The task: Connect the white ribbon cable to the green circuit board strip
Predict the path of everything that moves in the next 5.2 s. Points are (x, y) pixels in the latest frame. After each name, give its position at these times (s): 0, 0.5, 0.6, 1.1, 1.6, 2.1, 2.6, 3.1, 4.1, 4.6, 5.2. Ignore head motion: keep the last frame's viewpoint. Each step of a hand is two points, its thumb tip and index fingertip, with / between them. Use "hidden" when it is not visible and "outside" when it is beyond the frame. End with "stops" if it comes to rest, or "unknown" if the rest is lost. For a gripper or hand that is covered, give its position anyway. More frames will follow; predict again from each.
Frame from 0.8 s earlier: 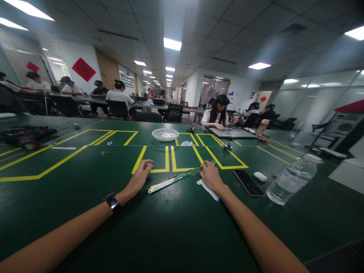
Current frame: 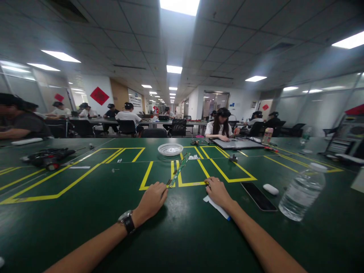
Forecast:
green circuit board strip: (179, 170) (180, 170) (179, 170) (176, 178) (168, 208) (164, 217) (164, 208) (165, 208) (170, 208) (170, 214) (169, 219)
white ribbon cable: (217, 207) (217, 207) (217, 207) (217, 207) (217, 207) (217, 207) (217, 207) (217, 207) (212, 207) (199, 223) (199, 219)
left hand: (168, 190)/(168, 193) (167, 188)/(172, 187) (170, 190)/(174, 186) (168, 190)/(171, 194) (164, 187)/(168, 187) (171, 200)/(173, 191) (170, 199)/(175, 190) (172, 201)/(174, 191) (179, 192)/(178, 188) stops
right hand: (208, 186)/(205, 182) (208, 186)/(205, 182) (208, 186)/(205, 182) (208, 186)/(205, 182) (208, 186)/(205, 182) (208, 188)/(212, 184) (213, 183)/(218, 179) (228, 176)/(234, 175) (204, 197)/(203, 189) (189, 204)/(188, 202) (184, 196)/(185, 200)

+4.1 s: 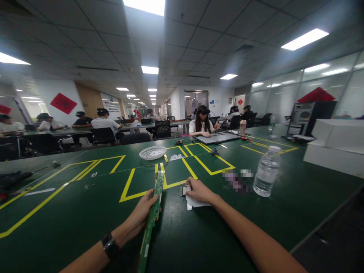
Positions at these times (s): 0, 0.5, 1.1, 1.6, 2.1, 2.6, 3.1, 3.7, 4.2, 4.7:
green circuit board strip: (154, 212) (152, 220) (151, 224) (153, 223) (153, 224) (155, 226) (156, 224) (178, 194) (175, 196) (172, 195)
white ribbon cable: (195, 202) (181, 221) (181, 217) (181, 220) (182, 219) (183, 221) (185, 222) (204, 198) stops
left hand: (161, 194)/(161, 191) (161, 193)/(161, 190) (159, 193)/(161, 190) (161, 194)/(164, 191) (162, 195)/(164, 192) (162, 198)/(165, 192) (165, 199)/(167, 191) (135, 182)/(137, 180) (142, 186)/(144, 183) (143, 187)/(146, 184)
right hand: (188, 194)/(186, 186) (171, 204)/(171, 203) (166, 198)/(167, 201) (166, 196)/(168, 200) (166, 196)/(168, 201) (167, 200)/(169, 203) (166, 200)/(169, 203) (200, 176)/(203, 180) (198, 182)/(194, 182) (198, 182)/(194, 181)

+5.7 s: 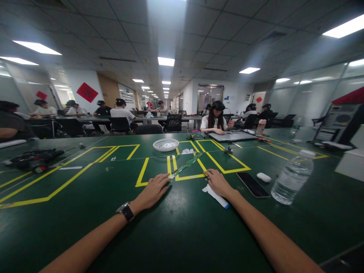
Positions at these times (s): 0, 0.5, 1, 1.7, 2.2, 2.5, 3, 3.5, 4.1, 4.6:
green circuit board strip: (185, 165) (171, 191) (167, 209) (163, 201) (165, 205) (163, 202) (168, 205) (169, 208) stops
white ribbon cable: (214, 195) (214, 195) (214, 195) (213, 200) (210, 199) (209, 200) (201, 212) (197, 216) stops
left hand: (167, 186)/(172, 180) (166, 187)/(171, 186) (172, 193)/(177, 192) (169, 191)/(177, 186) (177, 196)/(184, 182) (179, 192)/(182, 176) (182, 186)/(179, 190) (181, 188)/(180, 192) stops
right hand: (209, 179)/(204, 172) (209, 179)/(204, 173) (210, 177)/(209, 172) (204, 181)/(206, 180) (202, 183)/(201, 180) (200, 184)/(198, 180) (189, 189)/(189, 192) (185, 188)/(190, 194) stops

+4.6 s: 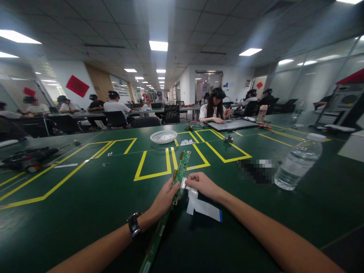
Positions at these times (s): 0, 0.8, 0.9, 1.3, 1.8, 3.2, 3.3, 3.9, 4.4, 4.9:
green circuit board strip: (171, 202) (174, 204) (174, 205) (179, 197) (180, 189) (182, 184) (182, 183) (180, 169) (180, 170) (185, 181)
white ribbon cable: (201, 206) (206, 207) (207, 207) (208, 195) (215, 188) stops
left hand: (181, 182)/(182, 185) (183, 187)/(187, 177) (183, 187)/(186, 178) (175, 175)/(180, 176) (163, 170)/(166, 170) (141, 164)/(143, 162) (141, 164)/(143, 162) (142, 164)/(143, 162) (165, 183)/(172, 175) (173, 191)/(181, 187)
right hand: (184, 182)/(190, 187) (185, 184)/(191, 188) (185, 184)/(191, 189) (191, 174)/(197, 181) (206, 169)/(203, 168) (207, 170)/(202, 167) (207, 170)/(202, 167) (205, 171)/(200, 160) (206, 170)/(202, 163) (206, 170)/(202, 165)

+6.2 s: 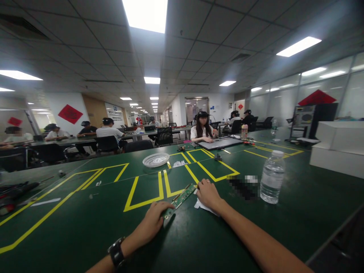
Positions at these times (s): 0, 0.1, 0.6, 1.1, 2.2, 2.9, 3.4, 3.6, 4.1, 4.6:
green circuit board strip: (171, 213) (170, 213) (164, 217) (159, 215) (159, 234) stops
white ribbon cable: (204, 206) (203, 206) (207, 208) (192, 223) (191, 225) (190, 226) (191, 224) (191, 225) (192, 229) (191, 233)
left hand: (160, 219)/(173, 209) (162, 219)/(174, 208) (174, 209)/(176, 199) (167, 200)/(166, 202) (171, 208)/(173, 201) (171, 208)/(173, 202) (171, 208)/(173, 199) (171, 209)/(173, 200) (171, 211)/(175, 201) (170, 215)/(176, 201)
right hand: (198, 190)/(198, 188) (197, 190)/(198, 188) (197, 194)/(197, 188) (176, 205)/(179, 211) (174, 206)/(179, 212) (175, 206)/(178, 213) (175, 206)/(178, 212) (175, 207)/(178, 212) (175, 210)/(178, 216) (174, 211)/(178, 218)

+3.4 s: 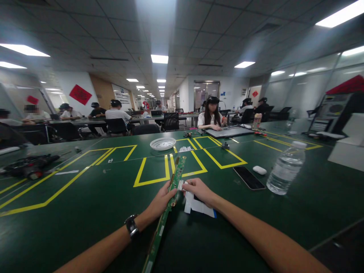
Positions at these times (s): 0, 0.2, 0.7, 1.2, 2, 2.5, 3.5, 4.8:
green circuit board strip: (168, 207) (168, 207) (169, 209) (169, 209) (171, 204) (185, 190) (168, 165) (154, 205)
white ribbon cable: (197, 205) (197, 206) (199, 209) (197, 212) (198, 207) (215, 190) (211, 191) (211, 191)
left hand: (178, 188)/(179, 181) (178, 189)/(180, 181) (178, 191)/(182, 183) (177, 195)/(183, 182) (179, 191)/(181, 183) (147, 171)/(148, 170) (158, 177)/(161, 173) (164, 182)/(166, 179)
right hand: (182, 187)/(184, 192) (182, 188)/(184, 193) (181, 190)/(185, 196) (180, 192)/(184, 198) (180, 185)/(183, 193) (209, 169)/(210, 170) (203, 175)/(196, 168) (203, 174)/(201, 169)

